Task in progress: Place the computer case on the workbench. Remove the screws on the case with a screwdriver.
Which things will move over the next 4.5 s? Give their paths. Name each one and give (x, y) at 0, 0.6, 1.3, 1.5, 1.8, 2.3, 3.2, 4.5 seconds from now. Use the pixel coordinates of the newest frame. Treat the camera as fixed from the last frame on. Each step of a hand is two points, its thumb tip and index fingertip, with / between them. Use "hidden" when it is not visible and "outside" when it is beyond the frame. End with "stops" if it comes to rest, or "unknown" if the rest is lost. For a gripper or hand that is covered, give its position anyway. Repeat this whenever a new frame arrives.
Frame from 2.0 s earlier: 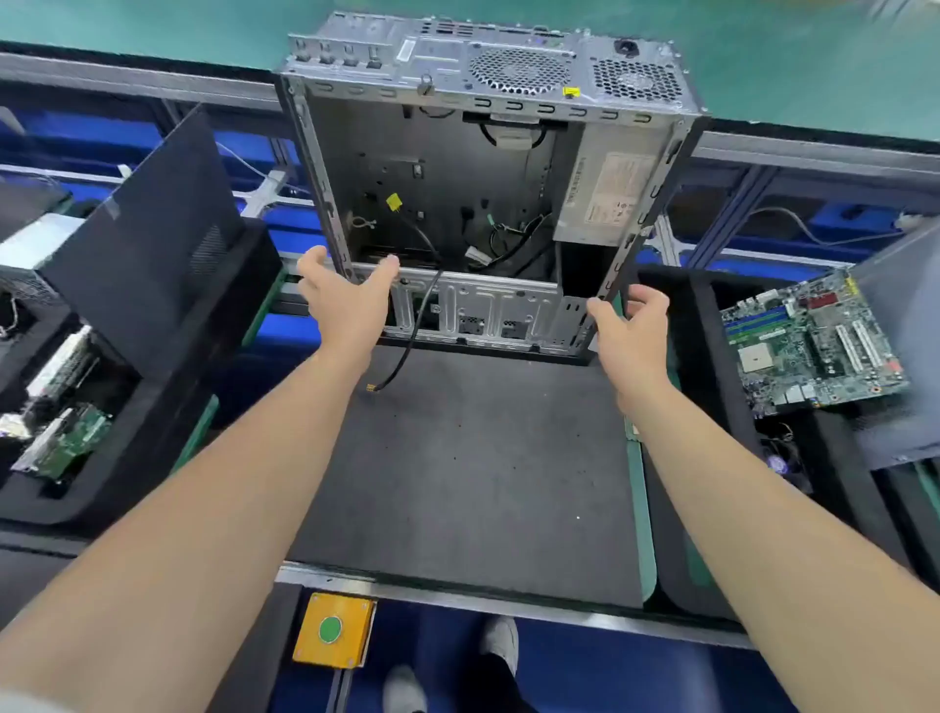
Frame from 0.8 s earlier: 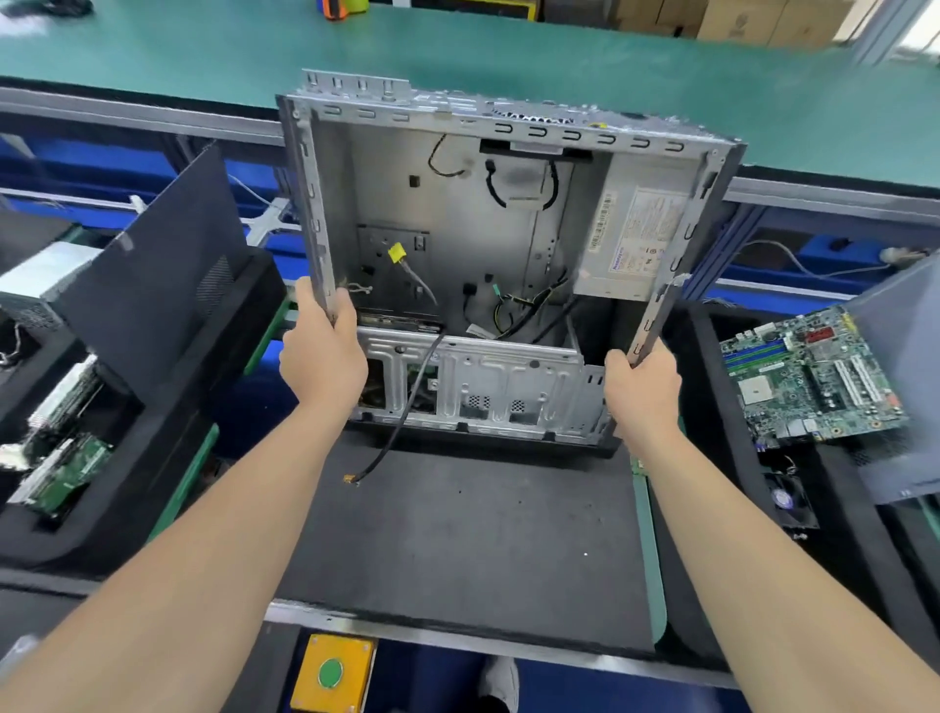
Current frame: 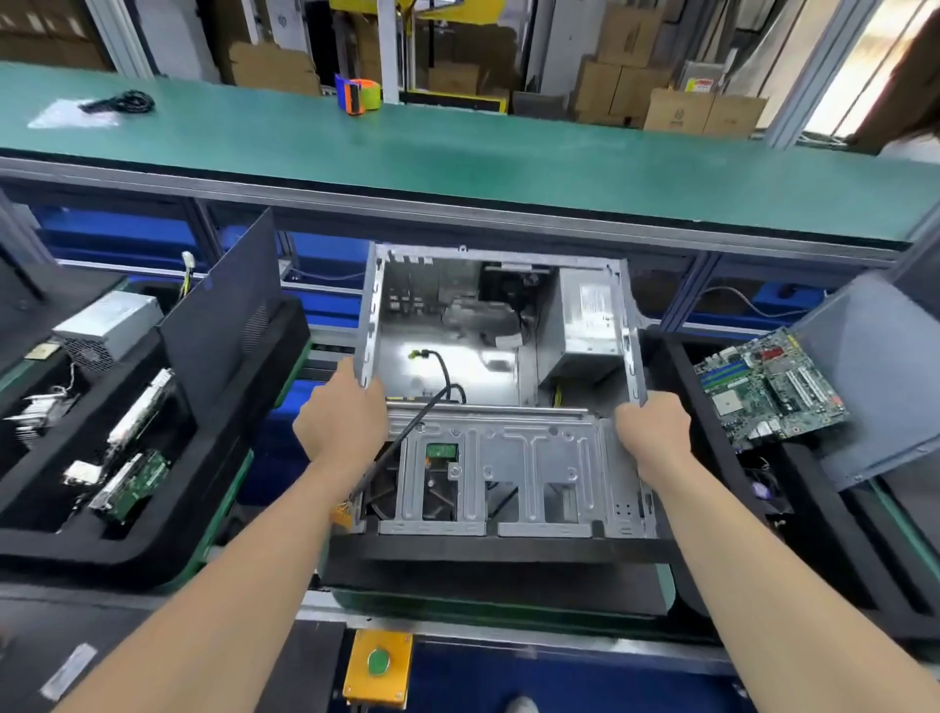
open computer case: (499, 404) (502, 423) (506, 429) (506, 432) stops
orange and black screwdriver: hidden hidden hidden hidden hidden hidden outside (329, 477)
left hand: (359, 380)/(354, 387) (378, 377)/(377, 385) (409, 364)/(386, 362) (419, 374)/(389, 344) (454, 400)/(451, 364) (435, 454)/(436, 435) outside (274, 467)/(287, 464)
right hand: (632, 414)/(623, 415) (622, 414)/(620, 418) (598, 394)/(620, 392) (554, 397)/(586, 360) (522, 412)/(531, 383) (451, 476)/(431, 455) outside (277, 516)/(309, 484)

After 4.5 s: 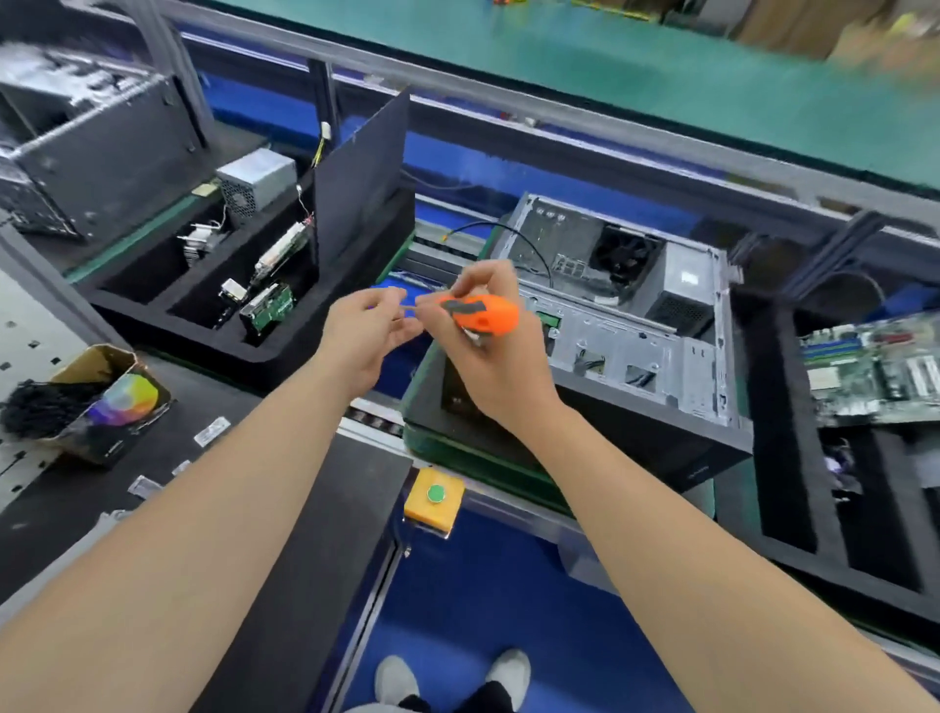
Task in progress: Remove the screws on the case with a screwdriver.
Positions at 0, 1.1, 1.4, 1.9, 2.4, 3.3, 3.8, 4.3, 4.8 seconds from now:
orange and black screwdriver: (448, 310) (641, 147) (631, 136) (632, 139) (630, 140) (635, 145) stops
left hand: (397, 301)/(405, 305) (577, 265)/(595, 275) (574, 266)/(590, 274) (574, 273)/(585, 275) (586, 263)/(605, 264) (582, 276)/(597, 280) (584, 277)/(595, 279) (572, 296)/(591, 286) (564, 304)/(581, 302)
right hand: (423, 304)/(443, 296) (656, 83)/(675, 97) (640, 71)/(658, 84) (640, 65)/(658, 79) (629, 65)/(648, 89) outside/(674, 25) (664, 9)/(692, 41) (652, 23)/(658, 29) (646, 14)/(697, 38)

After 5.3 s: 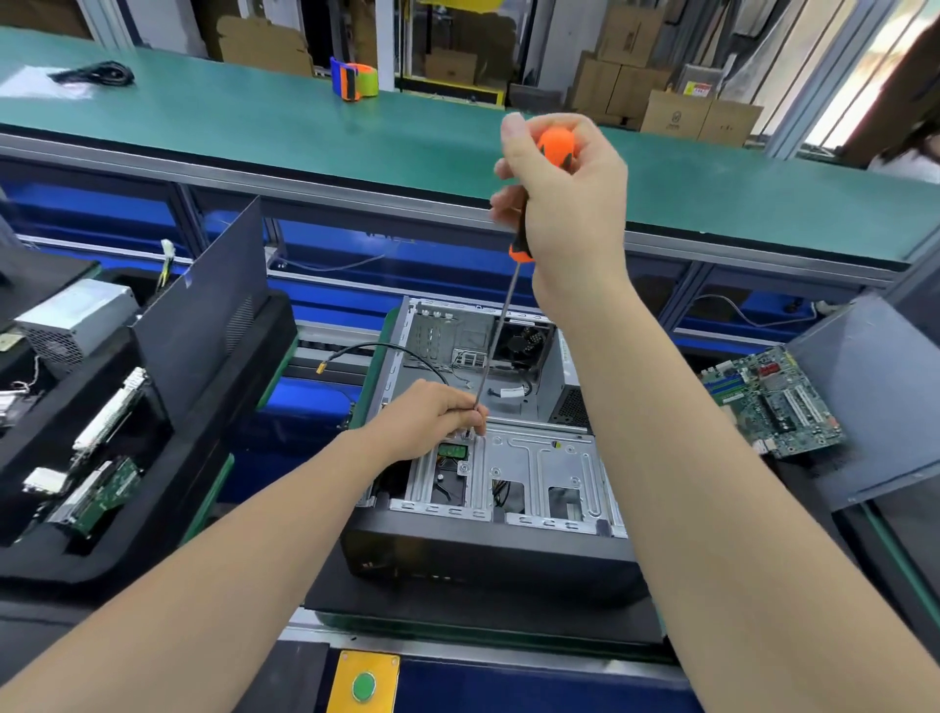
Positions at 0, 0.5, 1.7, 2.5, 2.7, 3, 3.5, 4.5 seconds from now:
orange and black screwdriver: (514, 279) (517, 273) (488, 279) (504, 279) stops
left hand: (479, 415)/(484, 432) (472, 417)/(476, 429) (476, 400)/(499, 387) (476, 394)/(501, 394) (475, 398)/(503, 393) (472, 401)/(492, 405) (474, 402)/(489, 404) (475, 412)/(486, 412)
right hand: (506, 131)/(514, 161) (511, 140)/(543, 171) (488, 181)/(499, 148) (495, 179)/(513, 174) (502, 192)/(508, 173) (488, 186)/(519, 155) (484, 204)/(508, 212) (484, 215)/(499, 205)

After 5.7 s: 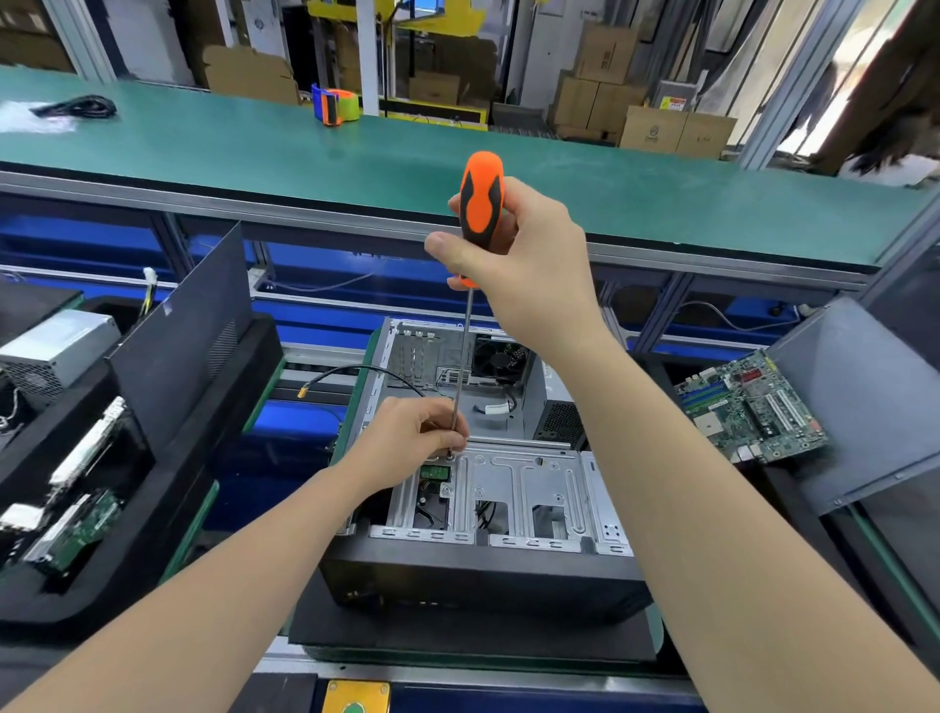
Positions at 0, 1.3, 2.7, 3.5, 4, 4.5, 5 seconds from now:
right hand: (436, 239)/(468, 229) (442, 241)/(459, 231) (453, 224)/(487, 221) (481, 226)/(462, 203) (441, 215)/(496, 231) (465, 235)/(462, 199) (465, 231)/(471, 176)

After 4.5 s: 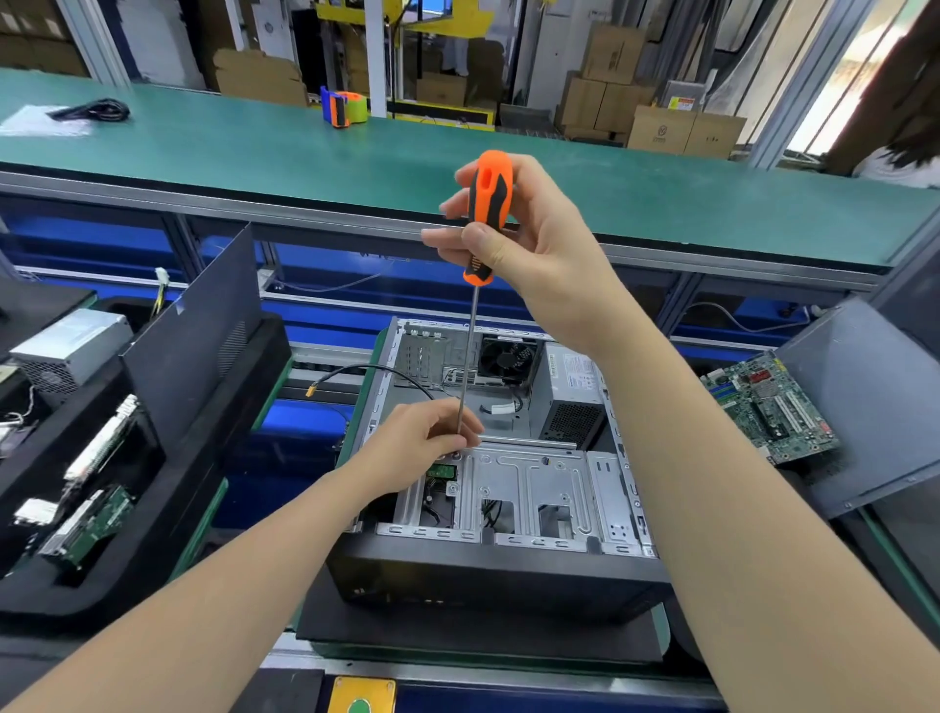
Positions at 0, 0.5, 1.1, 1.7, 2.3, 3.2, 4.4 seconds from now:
orange and black screwdriver: (474, 300) (486, 300) (482, 299) (502, 272) (478, 284) (494, 266) (831, 421)
left hand: (460, 438)/(478, 433) (469, 442)/(477, 441) (453, 453)/(469, 446) (444, 420)/(459, 425) (386, 408)/(405, 389) (431, 396)/(456, 382) (749, 553)/(752, 555)
right hand: (472, 234)/(469, 199) (472, 231)/(478, 176) (472, 222)/(511, 196) (521, 192)/(548, 166) (492, 195)/(523, 174) (498, 196)/(533, 163) (844, 445)/(894, 433)

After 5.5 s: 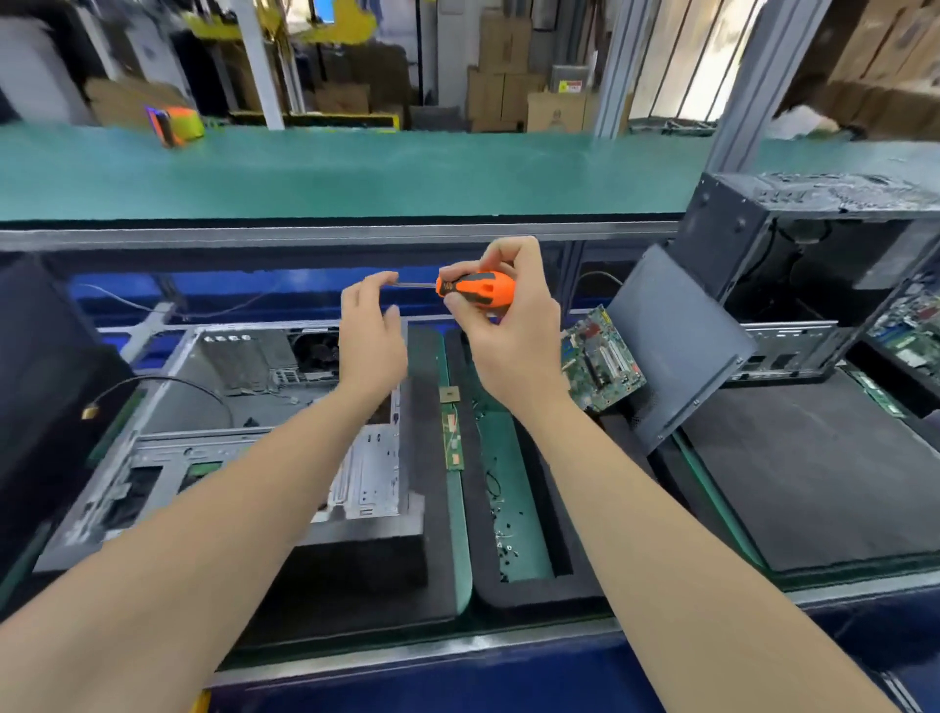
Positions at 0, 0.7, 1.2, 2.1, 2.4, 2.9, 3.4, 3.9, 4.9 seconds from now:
orange and black screwdriver: (438, 285) (65, 281) (17, 297) (40, 294) (38, 295) (44, 295) (45, 296) (22, 297) (47, 294)
left hand: (388, 309)/(394, 278) (143, 411)/(164, 422) (100, 426)/(117, 439) (107, 425)/(125, 438) (107, 426)/(125, 439) (108, 426)/(124, 438) (110, 427)/(123, 441) (104, 420)/(109, 426) (124, 418)/(130, 418)
right hand: (462, 298)/(490, 272) outside outside outside outside outside outside outside outside

